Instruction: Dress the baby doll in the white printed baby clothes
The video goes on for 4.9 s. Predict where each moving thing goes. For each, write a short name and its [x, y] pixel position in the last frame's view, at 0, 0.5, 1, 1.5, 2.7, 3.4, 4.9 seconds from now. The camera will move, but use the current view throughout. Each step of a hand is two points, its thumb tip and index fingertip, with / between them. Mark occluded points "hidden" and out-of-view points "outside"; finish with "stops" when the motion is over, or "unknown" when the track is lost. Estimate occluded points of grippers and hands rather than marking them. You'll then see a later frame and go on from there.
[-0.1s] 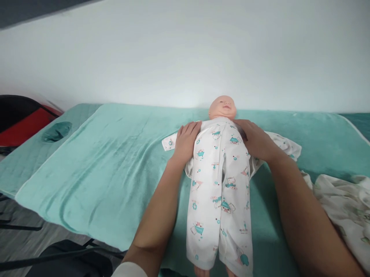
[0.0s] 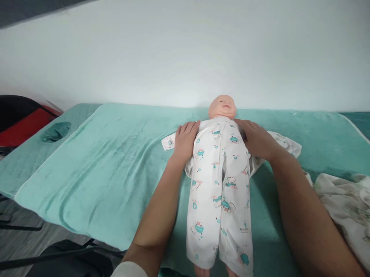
baby doll: [221, 156] [221, 156] [222, 161] [224, 162] [226, 167] [227, 164] [213, 146]
white baby shirt with teal print: [223, 148] [221, 148] [213, 151] [208, 155] [219, 163] [236, 157] [273, 162]
left hand: [196, 135]/[200, 122] [192, 137]/[196, 126] [187, 131]/[187, 126] [184, 133]/[185, 126] [178, 142]/[180, 132] [191, 144]/[195, 131] [248, 131]/[250, 128]
right hand: [240, 139]/[232, 122] [250, 140]/[244, 127] [196, 132]/[196, 132] [196, 136]/[194, 131] [239, 125]/[234, 120] [257, 137]/[255, 132] [268, 135]/[265, 133]

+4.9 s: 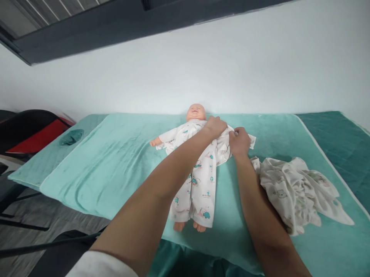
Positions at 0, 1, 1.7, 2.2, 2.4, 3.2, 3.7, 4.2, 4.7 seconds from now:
baby doll: [193, 142] [188, 144] [172, 147] stops
white baby pants with teal print: [198, 183] [198, 183] [190, 174] [189, 178] [189, 178] [192, 183] [193, 188] [192, 184] [191, 171]
left hand: [219, 130]/[222, 128] [212, 131]/[216, 126] [183, 136]/[180, 130] [187, 139]/[182, 140] [186, 139]/[182, 143] [178, 144]/[177, 146] [176, 165]/[174, 171] [176, 156]/[174, 158] [178, 142]/[176, 144]
right hand: [233, 133]/[233, 131] [243, 133]/[242, 125] [200, 141]/[200, 133] [186, 143]/[193, 131] [185, 145]/[194, 136] [198, 155]/[211, 159] [198, 155]/[209, 159] [199, 149]/[207, 154] [196, 152]/[202, 146]

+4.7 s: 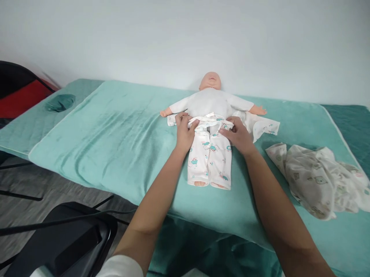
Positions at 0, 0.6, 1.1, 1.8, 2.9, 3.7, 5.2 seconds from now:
baby doll: [210, 109] [210, 109] [210, 109] [210, 109] [210, 109] hidden [150, 96]
white baby pants with teal print: [210, 151] [210, 158] [209, 161] [209, 165] [216, 207] [176, 197] [158, 154]
left hand: [198, 119]/[193, 121] [197, 139]/[194, 143] [195, 138]/[191, 145] [199, 162]/[195, 158] [187, 270]/[194, 201] [122, 138]/[95, 130] [138, 84]/[148, 94]
right hand: [219, 131]/[224, 126] [222, 134]/[229, 138] [220, 147]/[227, 150] [219, 172]/[222, 165] outside/[248, 259] unknown

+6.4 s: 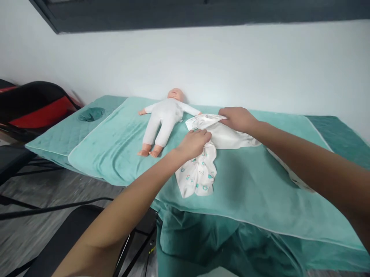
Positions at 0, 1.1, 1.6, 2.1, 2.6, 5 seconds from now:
white baby pants with teal print: [198, 168] [276, 171] [302, 163] [167, 157] [66, 248] [98, 259]
white baby shirt with teal print: [228, 132] [263, 135] [287, 139] [164, 148] [71, 239] [110, 242]
left hand: [202, 143]/[208, 141] [252, 109]/[251, 102] [271, 174]/[268, 136] [161, 157]/[152, 149] [70, 259]/[62, 250] [205, 266]/[208, 271]
right hand: [220, 120]/[220, 120] [268, 171]/[253, 145] [275, 144]/[252, 136] [245, 176]/[239, 164] [247, 174]/[242, 166] outside

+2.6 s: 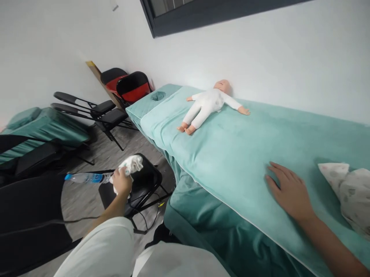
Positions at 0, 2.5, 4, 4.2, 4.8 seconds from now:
white baby pants with teal print: [129, 166] [139, 178] stops
white baby shirt with teal print: [132, 163] [148, 174] stops
white baby shirt with pale green print: [350, 192] [350, 192] [263, 148] [278, 143] [267, 151]
white baby pants with pale green print: [358, 200] [358, 200] hidden [257, 153] [344, 193]
left hand: [129, 173]/[127, 168] [198, 228]/[199, 233] [254, 140]/[253, 140] [263, 150]/[257, 150] [251, 139]/[254, 138]
right hand: [269, 177]/[268, 169] outside unknown

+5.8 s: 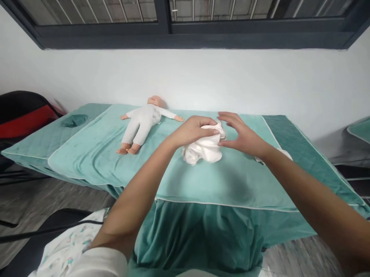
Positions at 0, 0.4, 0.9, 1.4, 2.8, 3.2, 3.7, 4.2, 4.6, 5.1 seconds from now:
white baby shirt with pale green print: [203, 146] [198, 160] [210, 140] [208, 148] [204, 158] [204, 154] [203, 139] stops
left hand: [219, 131]/[219, 131] [200, 127]/[205, 125] [197, 119]/[207, 116] [194, 124]/[202, 123] [193, 146]/[192, 144] [192, 142]/[187, 134] [194, 129]/[190, 121] [195, 132]/[189, 128] [195, 138]/[189, 132] [192, 148]/[191, 151]
right hand: [218, 144]/[216, 122] [204, 130]/[212, 133] [221, 126]/[222, 125] [221, 127]/[217, 126] [206, 148]/[211, 142] [206, 143]/[213, 133] [208, 130]/[213, 122] [206, 132]/[211, 128] [202, 139]/[207, 133] [201, 148]/[204, 140]

